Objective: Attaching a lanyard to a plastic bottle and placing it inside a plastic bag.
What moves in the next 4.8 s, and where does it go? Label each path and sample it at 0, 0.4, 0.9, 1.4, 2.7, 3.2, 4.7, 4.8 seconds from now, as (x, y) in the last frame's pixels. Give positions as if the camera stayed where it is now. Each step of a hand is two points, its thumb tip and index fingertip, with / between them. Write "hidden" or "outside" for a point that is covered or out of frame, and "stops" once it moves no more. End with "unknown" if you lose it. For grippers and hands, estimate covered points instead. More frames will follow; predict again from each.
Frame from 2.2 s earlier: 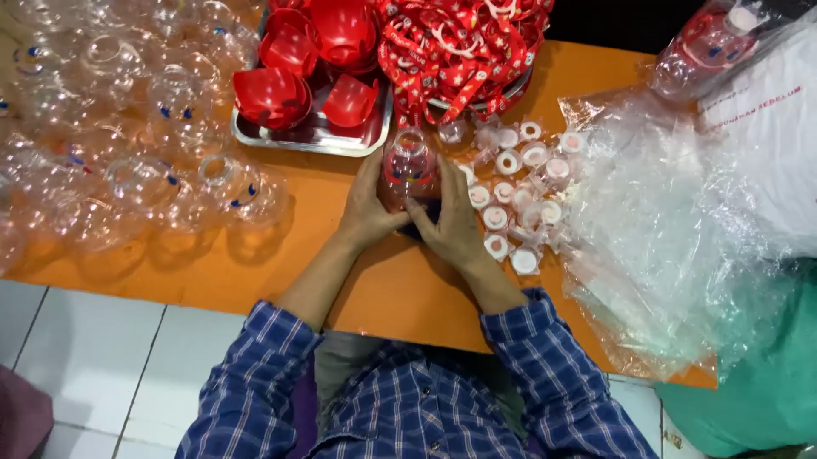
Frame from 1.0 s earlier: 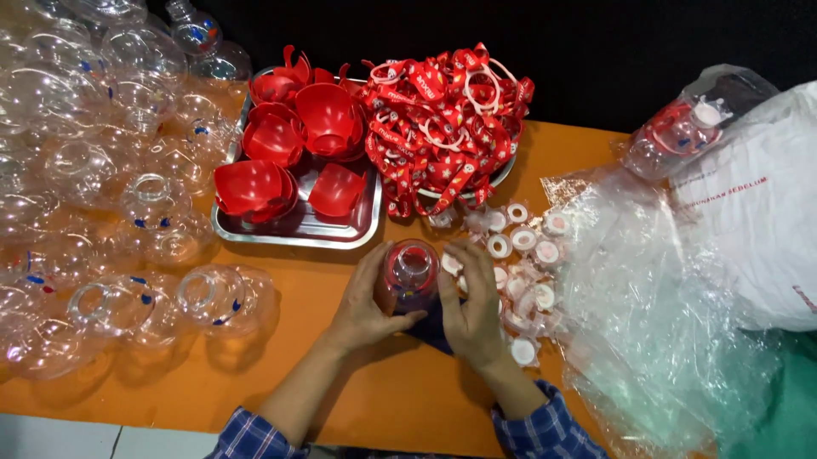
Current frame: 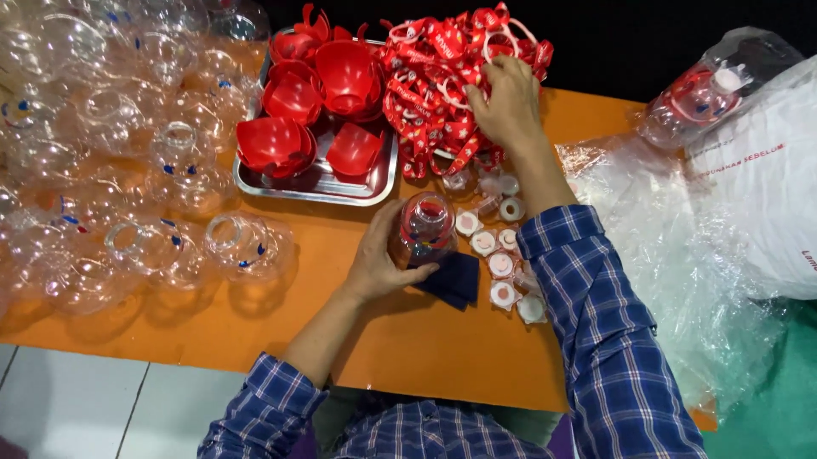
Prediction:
clear plastic bottle with red cape: (424, 231) (424, 232) (425, 242) (449, 238) stops
red lanyard with pink ring: (500, 48) (491, 68) (499, 70) hidden (561, 268) (557, 267) (554, 250) (559, 250)
left hand: (433, 269)/(406, 201) (435, 268)/(409, 202) (434, 278)/(409, 208) (397, 242)/(386, 201) (505, 249)/(511, 221) (512, 289)/(507, 252) (420, 243)/(417, 232) (440, 259)/(440, 251)
right hand: (469, 87)/(482, 67) (482, 86)/(488, 82) (526, 49)/(521, 48) unknown

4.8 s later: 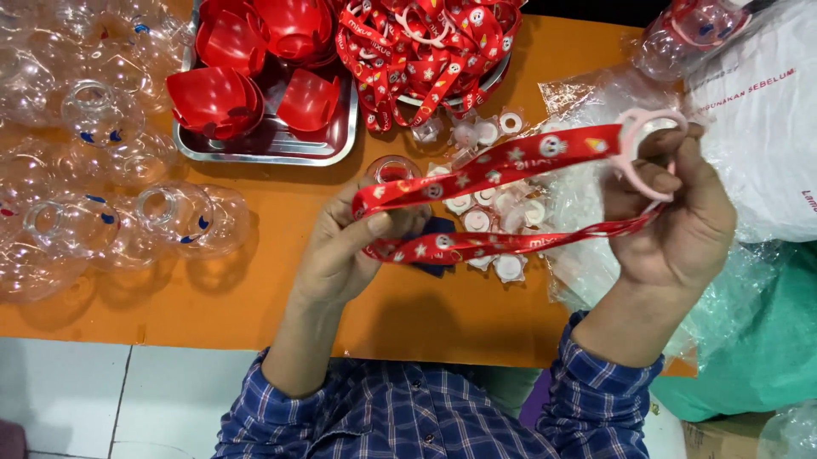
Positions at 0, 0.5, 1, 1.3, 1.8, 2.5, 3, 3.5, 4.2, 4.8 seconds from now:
red lanyard with pink ring: (517, 198) (484, 224) (441, 236) (435, 245) (432, 246) (436, 265) (462, 263) (454, 240) (505, 238) (456, 265)
left hand: (382, 215)/(384, 206) (388, 313)/(412, 261) (445, 228)/(336, 125) (405, 216)/(415, 234) (351, 194)/(365, 222) (397, 261)/(437, 248) (408, 250)/(446, 232) (322, 212)/(349, 189) (361, 256)/(368, 246) (417, 294)/(430, 244)
right hand: (687, 149)/(691, 134) (607, 161)/(606, 143) (502, 202)/(475, 164) (469, 250)/(462, 185) (554, 192)/(540, 209) (499, 257)/(486, 179) (509, 242)/(511, 234) (590, 178)/(558, 192) (641, 179)/(618, 212) (484, 205)/(475, 240)

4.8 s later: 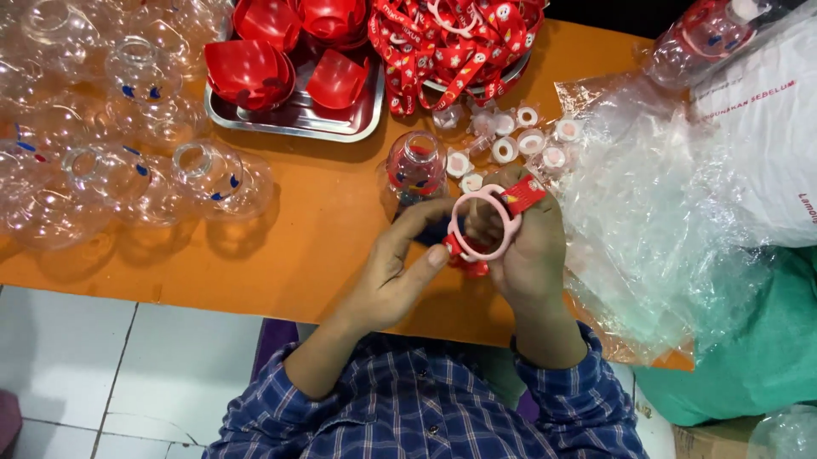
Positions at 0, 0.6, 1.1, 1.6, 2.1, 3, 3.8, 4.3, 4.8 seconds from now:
red lanyard with pink ring: (483, 229) (420, 230) (416, 207) (419, 206) (416, 204) (413, 212) stops
left hand: (448, 251)/(460, 208) (420, 176)/(423, 179) (409, 130)/(408, 138) (408, 131)/(397, 144) (407, 133)/(397, 148) (393, 133)/(395, 155) (392, 136)/(391, 168) (390, 144)/(381, 172) (422, 196)/(412, 130)
right hand: (512, 176)/(500, 209) (443, 204)/(441, 217) (447, 149)/(442, 169) (448, 143)/(442, 171) (444, 141)/(448, 168) (444, 149)/(432, 169) (452, 160)/(447, 197) (453, 152)/(449, 186) (458, 151)/(454, 182)

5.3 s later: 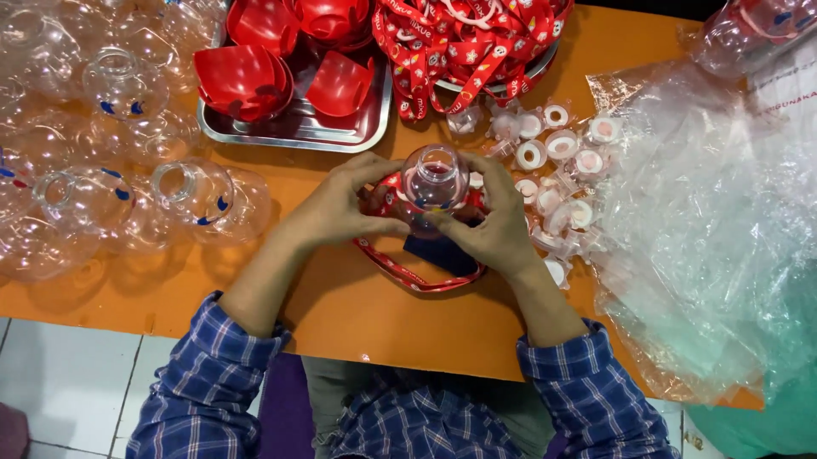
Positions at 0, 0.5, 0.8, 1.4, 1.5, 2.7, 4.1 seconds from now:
clear plastic bottle with red cape: (433, 189) (439, 207) (438, 208) (443, 206) (443, 207) (417, 182) (453, 184)
red lanyard with pink ring: (421, 251) (410, 261) (409, 260) (412, 268) (411, 269) (396, 247) (440, 252)
left hand: (407, 233)/(405, 168) (395, 206)/(397, 206) (399, 191)/(390, 219) (400, 172)/(398, 187) (400, 173)/(398, 186) (368, 181)/(372, 162) (440, 228)/(400, 142)
right hand: (424, 218)/(456, 154) (409, 234)/(448, 158) (406, 235)/(445, 161) (416, 229)/(453, 159) (416, 229)/(456, 159) (395, 199)/(448, 134) (531, 157)/(558, 124)

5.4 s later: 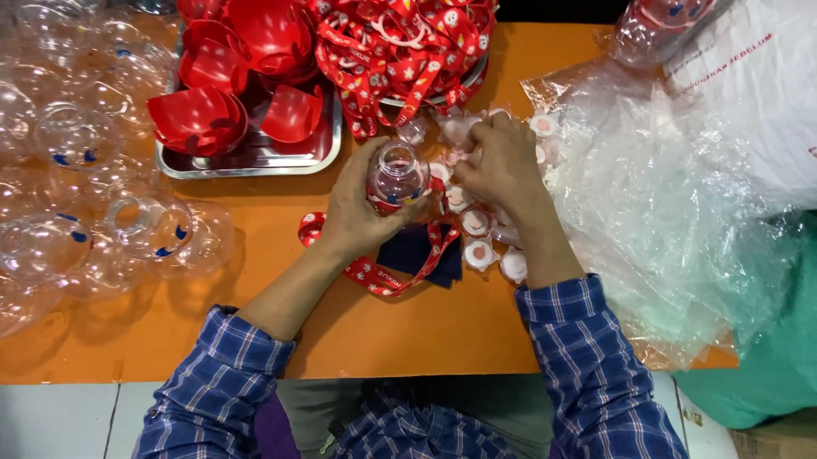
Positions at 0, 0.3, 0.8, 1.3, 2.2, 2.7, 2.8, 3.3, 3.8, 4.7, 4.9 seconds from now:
clear plastic bottle with red cape: (397, 181) (398, 182) (397, 180) (398, 178) (394, 194) (394, 191) (394, 192) (397, 203) (397, 199) (386, 188) (387, 190)
left hand: (430, 201)/(389, 139) (431, 202)/(391, 140) (430, 202)/(389, 140) (430, 201)/(390, 139) (409, 224)/(393, 147) (413, 225)/(395, 156) (412, 226)/(397, 157) (410, 230)/(401, 162) (411, 227)/(402, 162) (407, 211)/(386, 143) (410, 214)/(388, 144)
right hand: (460, 165)/(470, 154) (458, 170)/(467, 146) (442, 163)/(453, 147) (445, 162)/(432, 137) (467, 151)/(471, 143) (452, 163)/(460, 152) (458, 155)/(468, 148) (419, 153)/(414, 134) (450, 144)/(457, 135) (420, 161)/(436, 153) (448, 142)/(454, 140)

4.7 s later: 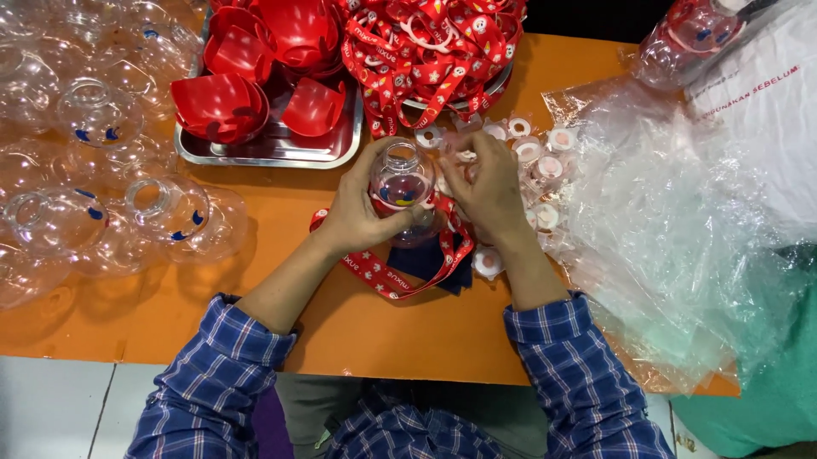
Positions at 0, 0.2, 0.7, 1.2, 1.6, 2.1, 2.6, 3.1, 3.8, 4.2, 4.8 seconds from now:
clear plastic bottle with red cape: (403, 187) (404, 189) (413, 194) (413, 196) (414, 194) (412, 196) (414, 195) (409, 200) stops
clear and white crown-shaped bottle cap: hidden hidden hidden hidden hidden hidden hidden (435, 172) (420, 175) (414, 174) (414, 178)
left hand: (422, 212)/(408, 142) (425, 215)/(409, 143) (427, 223)/(418, 148) (428, 225)/(418, 153) (428, 227)/(419, 154) (423, 228)/(419, 156) (426, 228)/(421, 158) (435, 239)/(420, 164) (431, 237)/(412, 165) (434, 238)/(412, 162) (438, 235)/(411, 165)
right hand: (437, 163)/(453, 156) (467, 146)/(473, 144) (490, 158)/(497, 156) (471, 178)/(485, 162) (462, 177)/(484, 165) (467, 180)/(469, 163) (442, 196)/(459, 187) (434, 198)/(426, 143) (392, 203)/(434, 161) (404, 202)/(403, 165) (391, 205)/(411, 137)

